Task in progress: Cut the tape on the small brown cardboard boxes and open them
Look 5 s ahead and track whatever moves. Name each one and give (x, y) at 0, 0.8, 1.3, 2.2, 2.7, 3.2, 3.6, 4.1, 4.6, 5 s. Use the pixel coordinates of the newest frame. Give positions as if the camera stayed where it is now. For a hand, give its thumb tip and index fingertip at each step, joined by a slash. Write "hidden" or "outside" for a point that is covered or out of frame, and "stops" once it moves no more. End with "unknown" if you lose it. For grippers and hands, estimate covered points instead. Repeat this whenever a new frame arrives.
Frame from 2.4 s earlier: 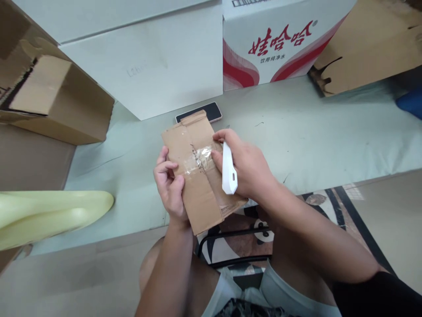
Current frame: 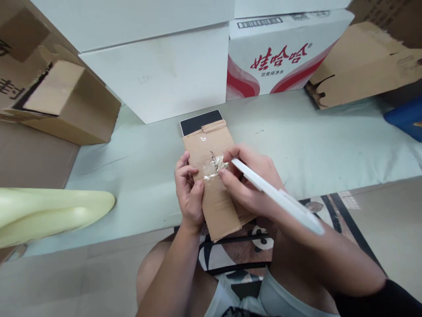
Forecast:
white utility knife: (272, 193) (271, 195) (272, 202) (269, 203) (268, 203) stops
right hand: (219, 172)/(224, 167) (224, 171)/(225, 169) (223, 171)/(221, 172) (223, 173)/(222, 174) stops

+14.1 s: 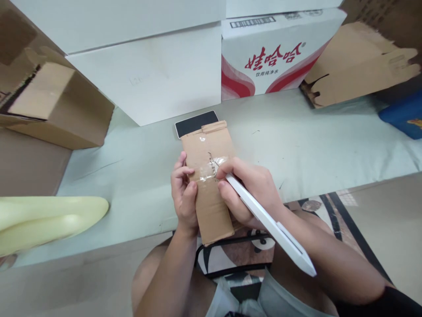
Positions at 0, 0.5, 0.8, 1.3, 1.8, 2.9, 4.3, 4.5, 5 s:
white utility knife: (265, 218) (268, 220) (272, 220) (272, 219) (272, 220) (277, 220) (267, 220) stops

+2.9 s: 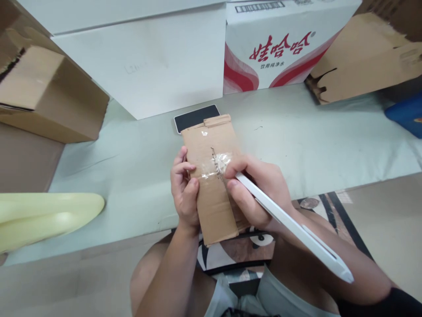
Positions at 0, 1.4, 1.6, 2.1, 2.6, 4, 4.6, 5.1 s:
white utility knife: (288, 222) (276, 221) (276, 221) (275, 221) (275, 220) (273, 213) (288, 178) (283, 181)
left hand: (197, 177)/(193, 172) (197, 176)/(194, 172) (197, 177)/(194, 173) (198, 177)/(194, 173) (197, 177)/(194, 173) (235, 228)/(240, 206) (233, 221)/(216, 219) (232, 221)/(215, 222)
right hand: (228, 181)/(230, 186) (226, 181)/(226, 186) (226, 180)/(226, 185) (225, 181)/(227, 185) (226, 180)/(226, 185) (233, 170)/(231, 168) (229, 156)/(233, 161) (225, 158)/(231, 164)

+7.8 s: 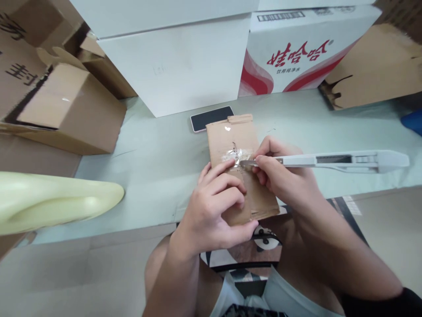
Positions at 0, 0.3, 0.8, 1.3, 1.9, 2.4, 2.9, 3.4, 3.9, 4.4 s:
white utility knife: (323, 161) (330, 162) (318, 165) (311, 160) (313, 159) (309, 162) (307, 162) (306, 162) (314, 160) (313, 161)
left hand: (252, 216)/(236, 213) (254, 214)/(233, 216) (248, 211)/(230, 213) (247, 210)/(228, 213) (246, 211)/(227, 213) (246, 211)/(227, 213) (246, 211)/(228, 213) (245, 211)/(227, 213) (247, 213)/(226, 213) (241, 209)/(223, 219)
right hand: (253, 158)/(261, 168) (259, 153)/(263, 159) (251, 152)/(256, 159) (246, 157)/(251, 164) (248, 151)/(255, 160) (243, 155)/(250, 165) (242, 152)/(249, 162) (240, 157)/(248, 167) (246, 161)/(255, 173) (246, 161)/(254, 171)

